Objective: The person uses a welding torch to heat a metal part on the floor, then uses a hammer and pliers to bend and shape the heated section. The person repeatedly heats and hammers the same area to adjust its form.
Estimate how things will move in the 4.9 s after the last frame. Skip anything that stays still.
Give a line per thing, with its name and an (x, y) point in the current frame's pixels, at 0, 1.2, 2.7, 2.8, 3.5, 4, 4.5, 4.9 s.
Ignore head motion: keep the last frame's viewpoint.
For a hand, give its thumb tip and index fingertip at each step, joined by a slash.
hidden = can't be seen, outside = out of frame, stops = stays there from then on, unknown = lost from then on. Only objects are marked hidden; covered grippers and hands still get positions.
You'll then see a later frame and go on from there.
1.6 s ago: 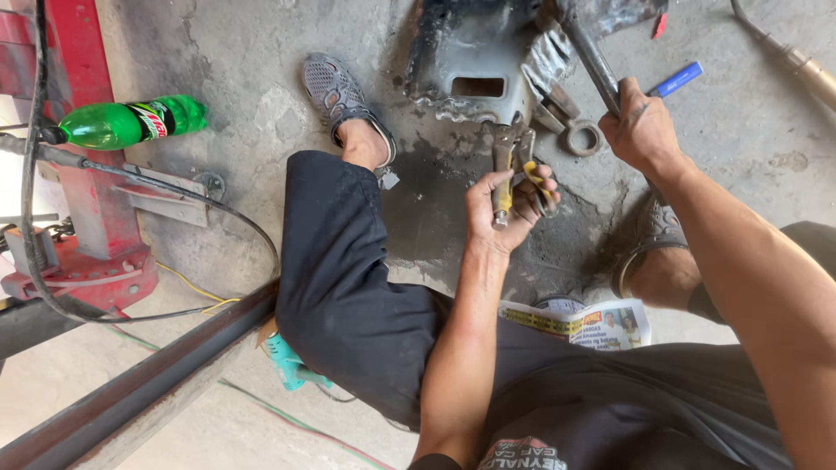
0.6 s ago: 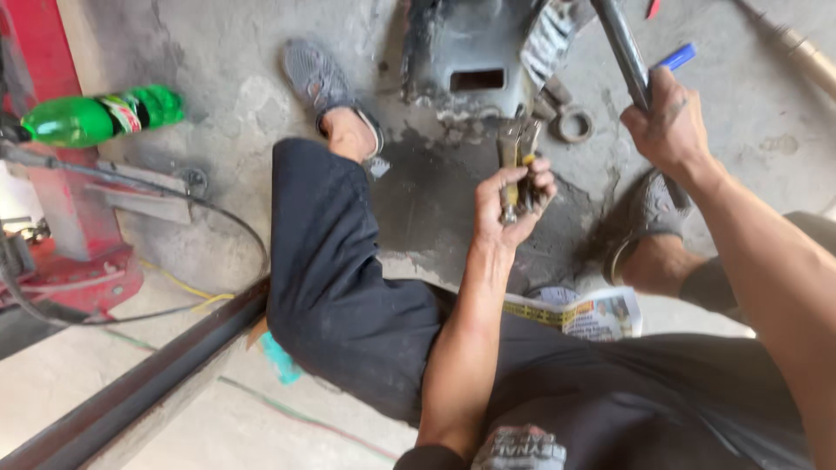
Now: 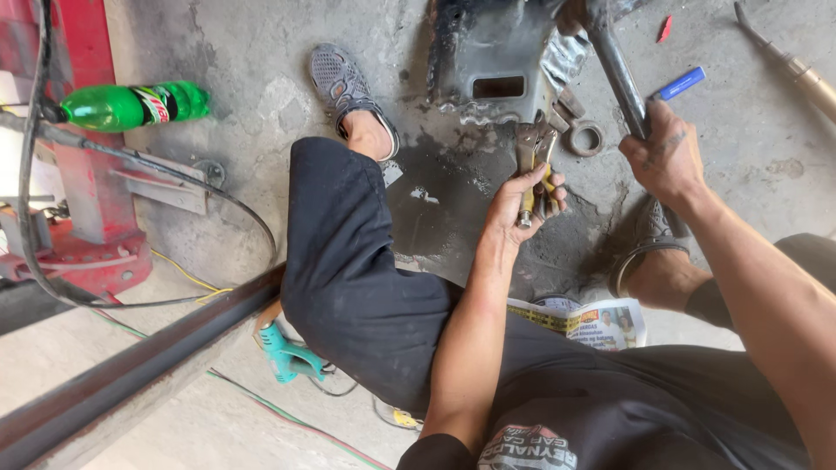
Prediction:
ball-peen hammer: (624, 86) (641, 18) (762, 40) (764, 52) (631, 106) (601, 122) (603, 140) (585, 144)
yellow-handled locking pliers: (536, 167) (555, 170) (513, 168) (511, 171) (502, 177) (504, 188) (482, 198) (496, 191)
bent sheet-metal panel with slot: (503, 52) (508, 63) (526, 41) (524, 42) (504, 53) (486, 61) (470, 79) (479, 77)
left hand: (541, 165)/(550, 167) (564, 165)/(574, 169) (522, 169)/(530, 163) (522, 172)/(530, 164) (509, 187)/(514, 175) (528, 198)/(500, 185) (503, 219)/(482, 198) (517, 210)/(500, 194)
right hand: (635, 136)/(647, 126) (638, 57)/(661, 44) (728, 63)/(744, 59) (726, 63)/(743, 56) (623, 148)/(633, 151) (601, 171)/(613, 169) (602, 192)/(613, 194) (592, 196)/(606, 189)

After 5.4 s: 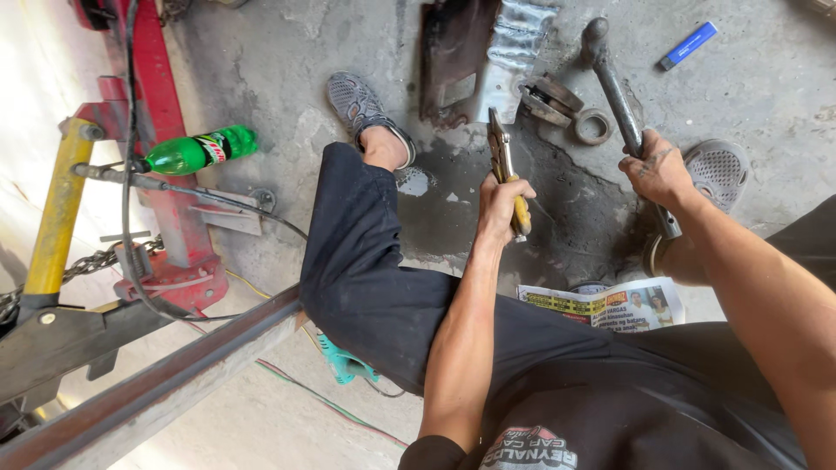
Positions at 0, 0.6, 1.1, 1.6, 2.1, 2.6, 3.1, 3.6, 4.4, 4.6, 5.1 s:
ball-peen hammer: (619, 107) (627, 111) (636, 102) (628, 92) (642, 10) (568, 30) (599, 29) (583, 29) (597, 85) (631, 89) (605, 89)
yellow-handled locking pliers: (504, 167) (522, 164) (528, 170) (515, 161) (489, 160) (502, 155) (496, 154) (502, 152) (547, 160) (540, 157) (534, 155)
bent sheet-metal panel with slot: (481, 52) (494, 45) (490, 66) (500, 35) (457, 44) (460, 24) (450, 39) (450, 36) (483, 54) (467, 61) (465, 65)
left hand: (528, 188)/(515, 179) (548, 180)/(521, 172) (551, 184)/(526, 178) (537, 179)/(526, 168) (503, 176)/(509, 159) (518, 169)/(519, 156) (515, 163)/(513, 154) (530, 166)/(522, 164) (572, 166)/(549, 162) (562, 160)/(552, 162) (560, 154)/(551, 157)
right hand: (621, 159)/(630, 151) (630, 165)/(644, 154) (636, 154)/(647, 152) (631, 152)/(643, 150) (627, 93)/(644, 95) (613, 110)/(629, 109) (629, 107)/(643, 111) (629, 94)/(647, 92) (606, 136)/(617, 130) (628, 147)/(636, 147) (615, 150)/(627, 145)

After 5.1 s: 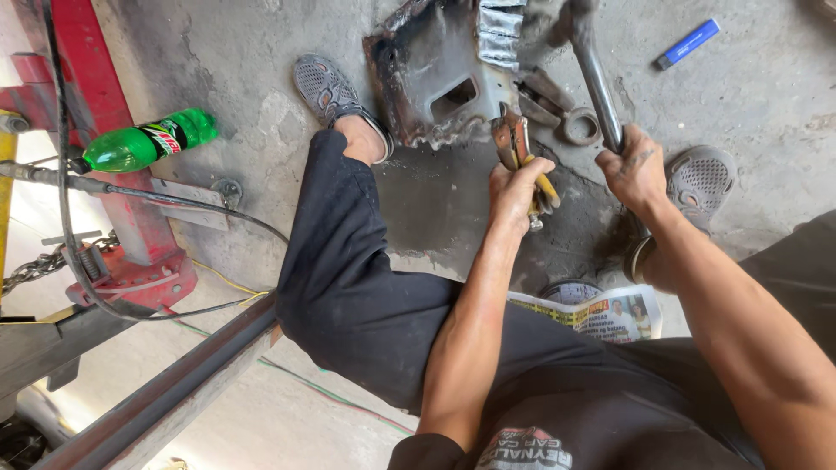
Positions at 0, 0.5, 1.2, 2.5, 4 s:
ball-peen hammer: (597, 86) (611, 83) (570, 42) outside (604, 6)
yellow-handled locking pliers: (522, 159) (538, 181) (554, 164) (566, 159) (584, 161)
bent sheet-metal panel with slot: (451, 59) (464, 74) (458, 72) (465, 71) (487, 66)
left hand: (550, 161)/(540, 162) (556, 174)/(561, 178) (572, 156)/(577, 156) (573, 143)/(583, 149) (593, 139)/(607, 149)
right hand: (603, 153)/(615, 147) (611, 150)/(620, 148) (611, 93)/(628, 85) (612, 39)/(612, 25) (646, 68)/(671, 60)

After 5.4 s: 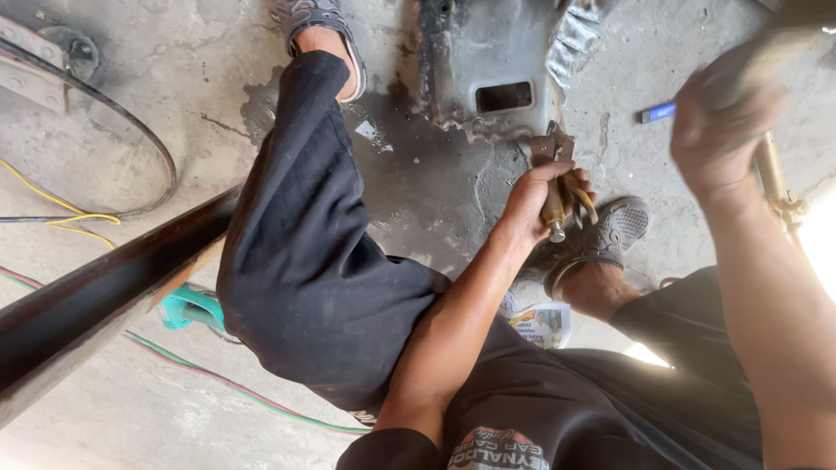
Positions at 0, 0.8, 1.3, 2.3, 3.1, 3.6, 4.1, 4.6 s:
ball-peen hammer: (751, 63) (605, 145) (613, 132) (798, 51) (680, 114) (639, 98) (634, 61) (593, 78)
yellow-handled locking pliers: (559, 178) (541, 164) (534, 186) (568, 173) (525, 146) (483, 155) (487, 167) (491, 163)
bent sheet-metal panel with slot: (507, 52) (510, 30) outside outside outside (534, 32) (533, 40) (530, 45)
left hand: (567, 161)/(578, 174) (558, 157)/(558, 163) (538, 212)/(559, 177) (576, 200)/(592, 170) (543, 173)/(547, 148) (501, 178)/(472, 148) (498, 181)/(475, 163) (509, 179)/(483, 156)
right hand: (695, 101)/(704, 97) (595, 196)/(606, 195) (597, 185)/(608, 184) (754, 147)/(776, 149) (649, 178)/(656, 177) (619, 176)/(632, 175) (627, 126)/(640, 128) (609, 148)/(624, 144)

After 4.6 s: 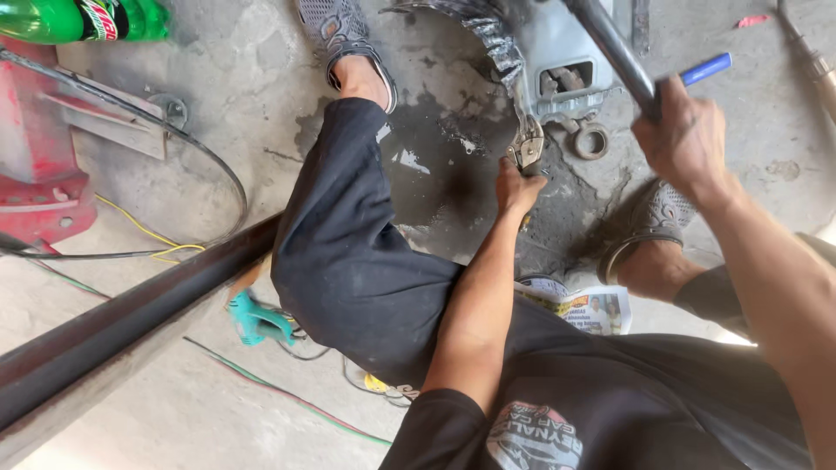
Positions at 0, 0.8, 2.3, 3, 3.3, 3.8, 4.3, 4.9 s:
ball-peen hammer: (617, 52) (630, 63) (637, 27) outside (627, 2) outside outside outside
yellow-handled locking pliers: (525, 157) (534, 134) (537, 136) (543, 136) stops
bent sheet-metal panel with slot: (549, 37) (568, 3) (566, 4) (580, 2) (572, 5) outside outside outside
left hand: (546, 169)/(517, 152) (553, 149)/(520, 135) (560, 153)/(524, 138) (563, 153)/(523, 135) (563, 156)/(525, 138) (567, 153)/(528, 135) (566, 155)/(532, 139) (570, 153)/(533, 140)
right hand: (646, 118)/(662, 111) (659, 126)/(676, 113) (661, 83)/(677, 68) (677, 73)/(691, 64) (650, 54)/(661, 39) (648, 47)/(663, 36) (656, 33)/(674, 13) (653, 18)/(666, 5)

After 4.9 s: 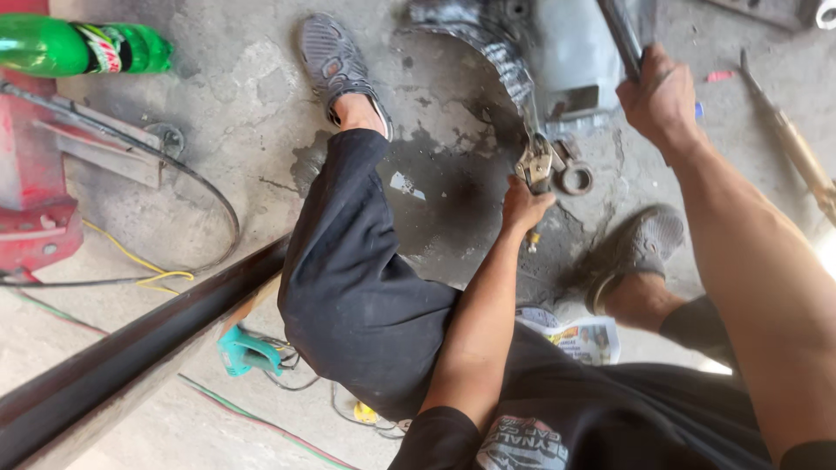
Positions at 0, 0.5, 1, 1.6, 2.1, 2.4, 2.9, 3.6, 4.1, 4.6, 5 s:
ball-peen hammer: (622, 37) (666, 167) (629, 198) (640, 200) (630, 207) (624, 202) (630, 194) (628, 194) (651, 175) (654, 175) (640, 183)
yellow-handled locking pliers: (536, 175) (540, 176) (541, 175) (583, 201) (512, 198) (475, 167) (494, 175) (496, 179) (505, 156) (505, 157) (499, 170)
bent sheet-metal panel with slot: (555, 50) (570, 33) outside (599, 67) (598, 70) (536, 76) (548, 80) (548, 79) (542, 56) (537, 52) (503, 63)
left hand: (558, 191)/(523, 177) (554, 190)/(558, 172) (556, 195)/(546, 140) (592, 240)/(577, 180) (519, 231)/(512, 182) (483, 198)/(471, 159) (497, 172)/(501, 176) (506, 177)/(508, 183) (521, 149)/(520, 159) (520, 143)/(525, 144) (517, 166)/(516, 169)
right hand: (632, 75)/(643, 65) (634, 214)/(636, 215) (603, 219)/(603, 225) (629, 242)/(636, 234) (617, 237)/(617, 230) (610, 228)/(609, 226) (624, 235)/(632, 229) (625, 236)/(633, 220) (657, 210)/(664, 187) (661, 204)/(666, 183) (657, 225)/(658, 195)

